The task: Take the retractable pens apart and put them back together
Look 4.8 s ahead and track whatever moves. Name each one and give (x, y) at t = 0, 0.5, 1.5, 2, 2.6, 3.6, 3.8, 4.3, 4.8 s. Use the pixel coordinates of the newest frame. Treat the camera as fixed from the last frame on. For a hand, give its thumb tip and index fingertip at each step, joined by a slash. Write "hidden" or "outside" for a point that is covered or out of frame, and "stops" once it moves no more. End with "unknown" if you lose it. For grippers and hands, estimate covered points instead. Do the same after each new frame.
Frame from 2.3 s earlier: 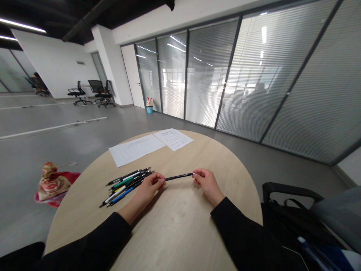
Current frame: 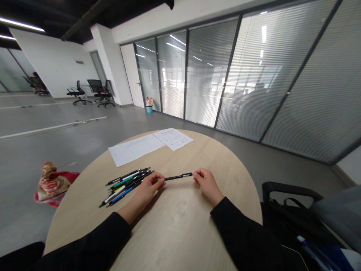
left hand: (167, 179)/(164, 182) (167, 180)/(164, 182) (167, 180)/(164, 182) (168, 180)/(165, 182) (168, 180)/(165, 182) (169, 183)/(167, 182) (169, 184)/(167, 184) (169, 184)/(167, 186) (169, 186)/(167, 189)
right hand: (192, 173)/(194, 177) (193, 172)/(195, 177) (194, 172)/(195, 178) (194, 172)/(196, 179) (195, 172)/(196, 179) (190, 177)/(188, 179) (190, 178)/(189, 179) (190, 177)/(189, 180) (191, 183)/(187, 185)

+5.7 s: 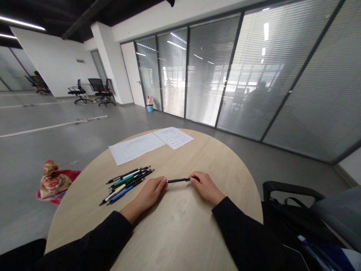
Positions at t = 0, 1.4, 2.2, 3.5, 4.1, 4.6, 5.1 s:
left hand: (167, 179)/(164, 190) (168, 183)/(168, 183) (169, 182)/(168, 181) (167, 181)/(167, 181) (168, 182)/(165, 188) (170, 188)/(165, 193) (170, 188)/(166, 191)

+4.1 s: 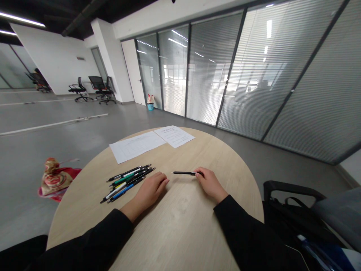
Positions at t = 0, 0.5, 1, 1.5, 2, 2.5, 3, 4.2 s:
black retractable pen barrel: (185, 173) (184, 174) (184, 174) (182, 176) (182, 176) (188, 172) (193, 168) (184, 176)
thin ink refill: hidden hidden hidden (169, 177) (169, 177) (172, 173) (169, 168) (172, 176)
left hand: (168, 180)/(166, 186) (170, 186)/(165, 191) (171, 186)/(166, 189) (168, 179)/(168, 178) (167, 178)/(166, 181) (163, 174)/(162, 178) (159, 171)/(158, 175) (165, 177)/(165, 181)
right hand: (196, 174)/(193, 176) (196, 174)/(192, 176) (195, 175)/(192, 177) (194, 176)/(192, 178) (194, 176)/(191, 178) (200, 172)/(196, 173) (203, 170)/(201, 172) (193, 178)/(193, 180)

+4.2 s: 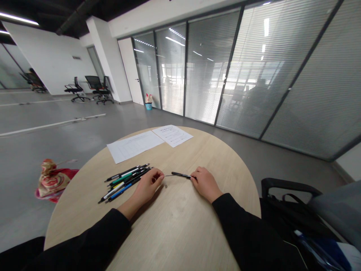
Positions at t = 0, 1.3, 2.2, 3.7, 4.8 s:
thin ink refill: (170, 175) (178, 178) (180, 181) stops
left hand: (163, 176)/(163, 180) (162, 177)/(162, 180) (160, 180)/(159, 183) (157, 181)/(159, 183) (171, 184)/(175, 179)

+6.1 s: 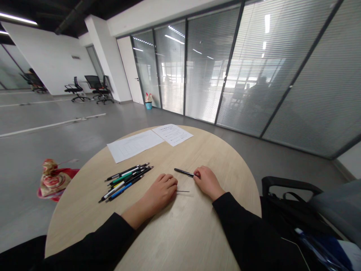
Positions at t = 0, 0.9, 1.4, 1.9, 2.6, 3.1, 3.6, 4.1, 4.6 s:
thin ink refill: (182, 191) (165, 169) (165, 169) (166, 170) (169, 175) (166, 173) (166, 173) (167, 176) hidden
left hand: (176, 189)/(176, 194) (159, 174)/(159, 175) (159, 173)/(160, 176) (158, 173)/(160, 176) (164, 176)/(166, 178) (162, 175)/(162, 174) (162, 174)/(163, 176) (165, 176)/(165, 180) (164, 176)/(165, 180)

